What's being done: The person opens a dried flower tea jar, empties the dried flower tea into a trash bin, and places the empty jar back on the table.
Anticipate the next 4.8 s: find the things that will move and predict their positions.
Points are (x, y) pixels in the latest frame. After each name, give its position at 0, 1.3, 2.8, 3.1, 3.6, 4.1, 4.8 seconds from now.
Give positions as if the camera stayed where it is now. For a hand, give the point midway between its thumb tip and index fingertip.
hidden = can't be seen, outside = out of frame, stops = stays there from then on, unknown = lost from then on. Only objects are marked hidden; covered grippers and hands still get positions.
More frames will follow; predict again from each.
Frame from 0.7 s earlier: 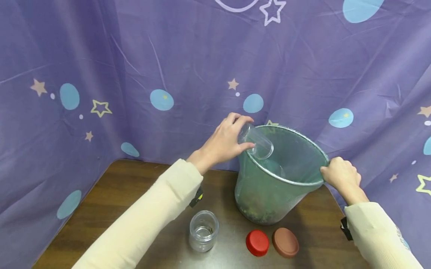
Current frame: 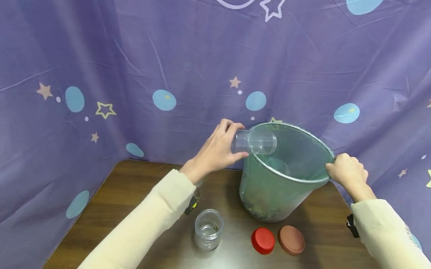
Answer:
empty clear plastic jar: (255, 142) (240, 156) (235, 157) (231, 160) (227, 165) (224, 172) (222, 184)
left hand: (240, 141) (232, 157) (231, 149) (227, 151) (224, 155) (221, 163) (220, 178)

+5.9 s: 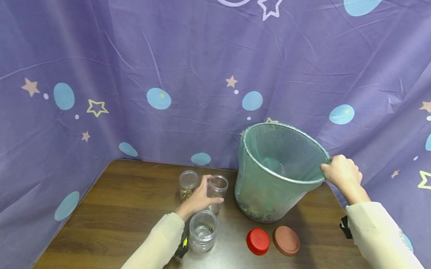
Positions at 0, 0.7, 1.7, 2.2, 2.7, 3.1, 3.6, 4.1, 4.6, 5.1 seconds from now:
empty clear plastic jar: (216, 194) (213, 195) (211, 198) stops
left hand: (213, 188) (209, 191) (209, 195) (207, 196) (207, 199) (205, 199) (201, 201) (199, 201) (195, 205) (192, 205)
right hand: (322, 170) (322, 169) (322, 169) (321, 168) (322, 169) (322, 170) (320, 162) (319, 161) (326, 165) (328, 172)

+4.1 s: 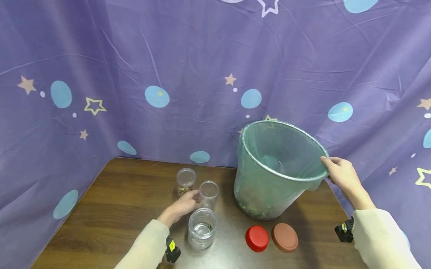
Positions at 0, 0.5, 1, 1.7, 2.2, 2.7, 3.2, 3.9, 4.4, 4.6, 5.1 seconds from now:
left hand: (198, 199) (194, 203) (191, 203) (188, 198) (185, 199) (181, 201) (177, 201) (172, 199) (169, 191) (172, 190) (178, 188)
right hand: (317, 159) (324, 163) (327, 169) (307, 192) (277, 210) (264, 216) (252, 216) (235, 207) (227, 205) (224, 203) (218, 196)

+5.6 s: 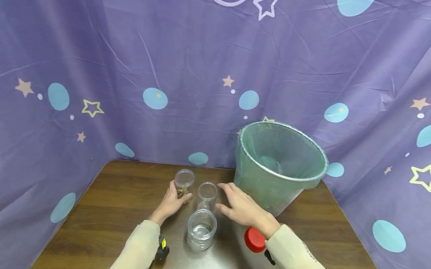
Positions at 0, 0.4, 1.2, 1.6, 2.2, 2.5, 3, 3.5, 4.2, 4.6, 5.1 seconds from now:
clear lidded jar of dried flower tea: (184, 185) (184, 186) (182, 179) (187, 179) (200, 184) (204, 190) (211, 196) (214, 199) stops
left hand: (179, 187) (179, 189) (177, 182) (182, 182) (193, 186) (199, 191) (205, 198) (210, 200) stops
right hand: (213, 195) (212, 196) (215, 197) (215, 193) (216, 185) (216, 182) (213, 182) (217, 181) (218, 185) stops

